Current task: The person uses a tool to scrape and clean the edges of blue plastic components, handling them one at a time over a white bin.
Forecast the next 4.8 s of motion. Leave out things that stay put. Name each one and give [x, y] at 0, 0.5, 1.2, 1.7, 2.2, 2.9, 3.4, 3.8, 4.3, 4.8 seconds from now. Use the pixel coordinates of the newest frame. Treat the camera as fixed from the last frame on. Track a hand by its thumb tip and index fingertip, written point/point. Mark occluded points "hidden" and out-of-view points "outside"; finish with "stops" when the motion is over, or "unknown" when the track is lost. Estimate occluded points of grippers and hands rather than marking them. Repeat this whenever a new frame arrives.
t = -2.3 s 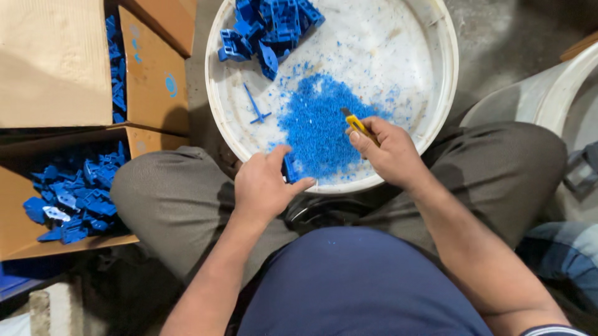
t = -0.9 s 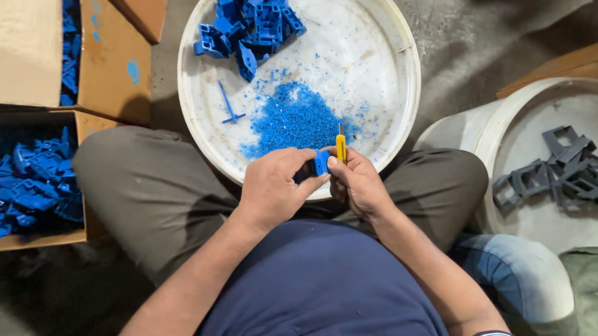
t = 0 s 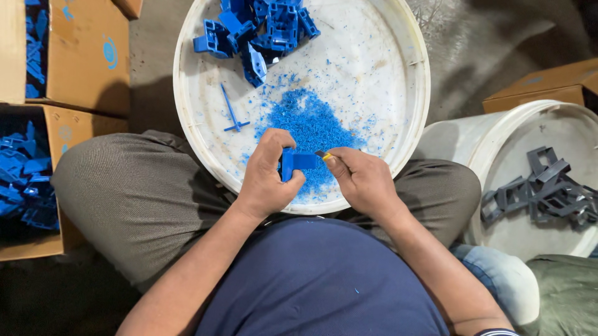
yellow utility knife: [330, 159] [322, 177] [332, 163] [330, 173] [339, 170] [336, 176] [338, 173] [332, 175] stops
blue plastic component: [297, 163] [291, 158] [302, 169] [302, 169] [300, 171] [299, 170] [299, 174] [301, 179] stops
left hand: [297, 169]/[292, 146] [292, 164]/[286, 142] [303, 176]/[297, 152] [302, 175]/[298, 150] [308, 176]/[300, 154] [311, 172]/[299, 156] [303, 167]/[303, 156] [305, 171]/[312, 162] stops
right hand: [328, 159]/[329, 153] [321, 177]/[321, 171] [310, 179]/[324, 156] [310, 180]/[328, 176] [313, 184]/[333, 170] [312, 184]/[339, 181] [315, 185]/[334, 180] [311, 186]/[331, 182] [311, 185]/[332, 183] [310, 182]/[334, 187]

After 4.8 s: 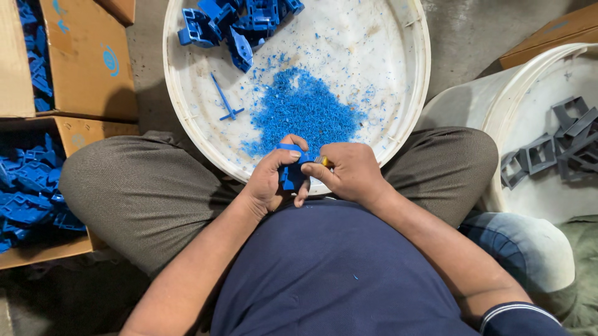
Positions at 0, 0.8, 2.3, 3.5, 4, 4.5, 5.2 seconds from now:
yellow utility knife: [326, 161] [349, 136] [355, 70] [326, 158] [323, 161] [324, 164] [323, 178]
blue plastic component: [293, 168] [245, 165] hidden hidden hidden hidden hidden
blue plastic component: [293, 5] [293, 5] [333, 68] [303, 164] [309, 173] stops
left hand: [294, 153]/[304, 147] [237, 158]/[250, 138] [284, 161]/[268, 119] [290, 138]/[301, 147] [298, 140]/[298, 141] stops
right hand: [303, 167]/[329, 169] [328, 143]/[324, 136] [333, 78]/[341, 85] [325, 165]/[317, 152] [305, 206]/[322, 162] [306, 208]/[326, 168] [302, 204]/[328, 182]

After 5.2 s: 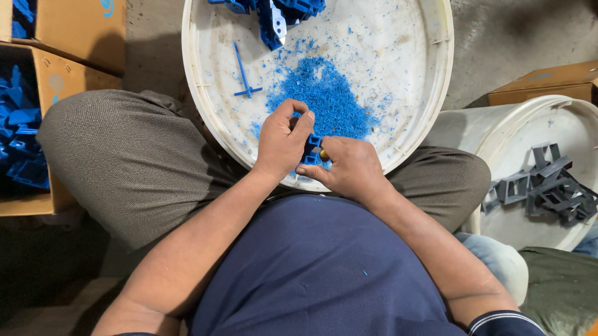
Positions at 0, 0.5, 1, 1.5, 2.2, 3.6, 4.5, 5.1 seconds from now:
yellow utility knife: [323, 154] [322, 163] [337, 139] [329, 142] [326, 153] [329, 149] [330, 148] [333, 144]
blue plastic component: [311, 149] [309, 148] [305, 140] [306, 147] [307, 148] [313, 139] [309, 138] [308, 136]
left hand: [311, 115]/[309, 118] [309, 115]/[306, 118] [295, 109]/[304, 123] [304, 117]/[306, 129] [306, 119]/[299, 141] [304, 113]/[300, 135] [316, 134]/[310, 129] [315, 125]/[312, 126]
right hand: [299, 174]/[326, 160] [299, 172]/[328, 168] [316, 150]/[327, 145] [304, 159]/[328, 147] [305, 158]/[328, 166] [306, 155]/[328, 155] [307, 154]/[333, 161] [309, 150]/[330, 148]

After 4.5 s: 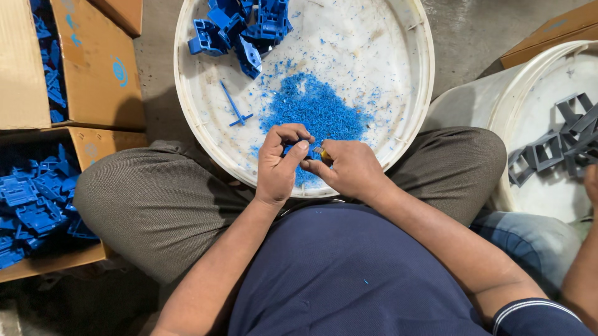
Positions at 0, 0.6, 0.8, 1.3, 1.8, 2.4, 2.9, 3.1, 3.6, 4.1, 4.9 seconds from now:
left hand: [304, 145]/[298, 143] [299, 138]/[299, 139] [294, 134]/[299, 140] [296, 133]/[299, 144] [295, 131]/[298, 144] [294, 129]/[296, 145] [294, 127]/[297, 143] [295, 129]/[297, 144] [292, 127]/[296, 141] [290, 124]/[294, 140] [271, 128]/[276, 128]
right hand: [302, 166]/[331, 165] [303, 162]/[324, 154] [300, 177]/[322, 152] [296, 190]/[320, 156] [297, 188]/[318, 154] [296, 184]/[319, 164] [294, 185]/[321, 158] [295, 185]/[323, 158] [295, 183]/[320, 157] [294, 183]/[324, 163] [299, 168]/[320, 156]

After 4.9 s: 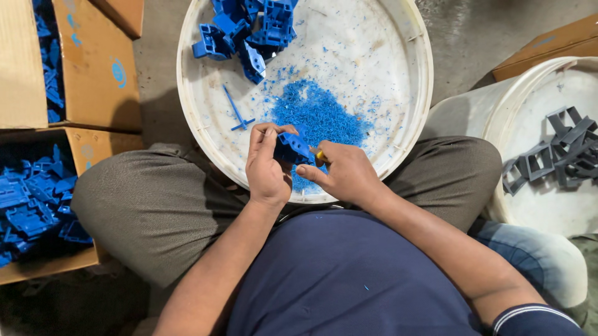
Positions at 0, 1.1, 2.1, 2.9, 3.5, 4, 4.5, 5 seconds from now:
left hand: [270, 131]/[275, 132] [270, 130]/[279, 131] [287, 129]/[287, 140] [288, 129]/[286, 141] stops

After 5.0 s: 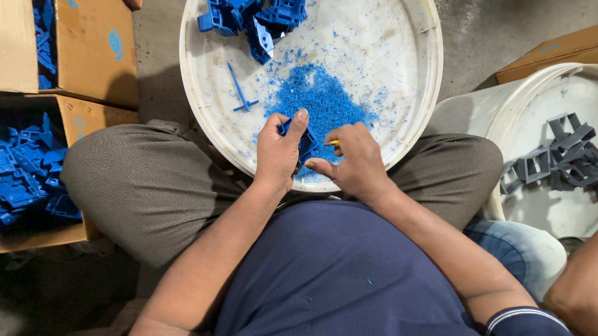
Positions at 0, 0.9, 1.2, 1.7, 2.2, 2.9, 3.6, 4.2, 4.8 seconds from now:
yellow utility knife: [335, 143] [340, 149] [334, 144] [348, 146] [349, 150] [346, 152] [346, 156] [335, 144] [321, 146]
blue plastic component: [301, 140] [303, 143] [302, 145] [307, 151] [307, 149] [308, 148] [303, 145] [301, 136] [303, 152]
right hand: [306, 168]/[327, 145] [322, 152]/[319, 142] [318, 167]/[323, 135] [305, 175]/[330, 156] [306, 177]/[335, 166] [305, 174]/[333, 163] [320, 163]/[314, 159] [315, 154]/[322, 148] [297, 184]/[317, 148]

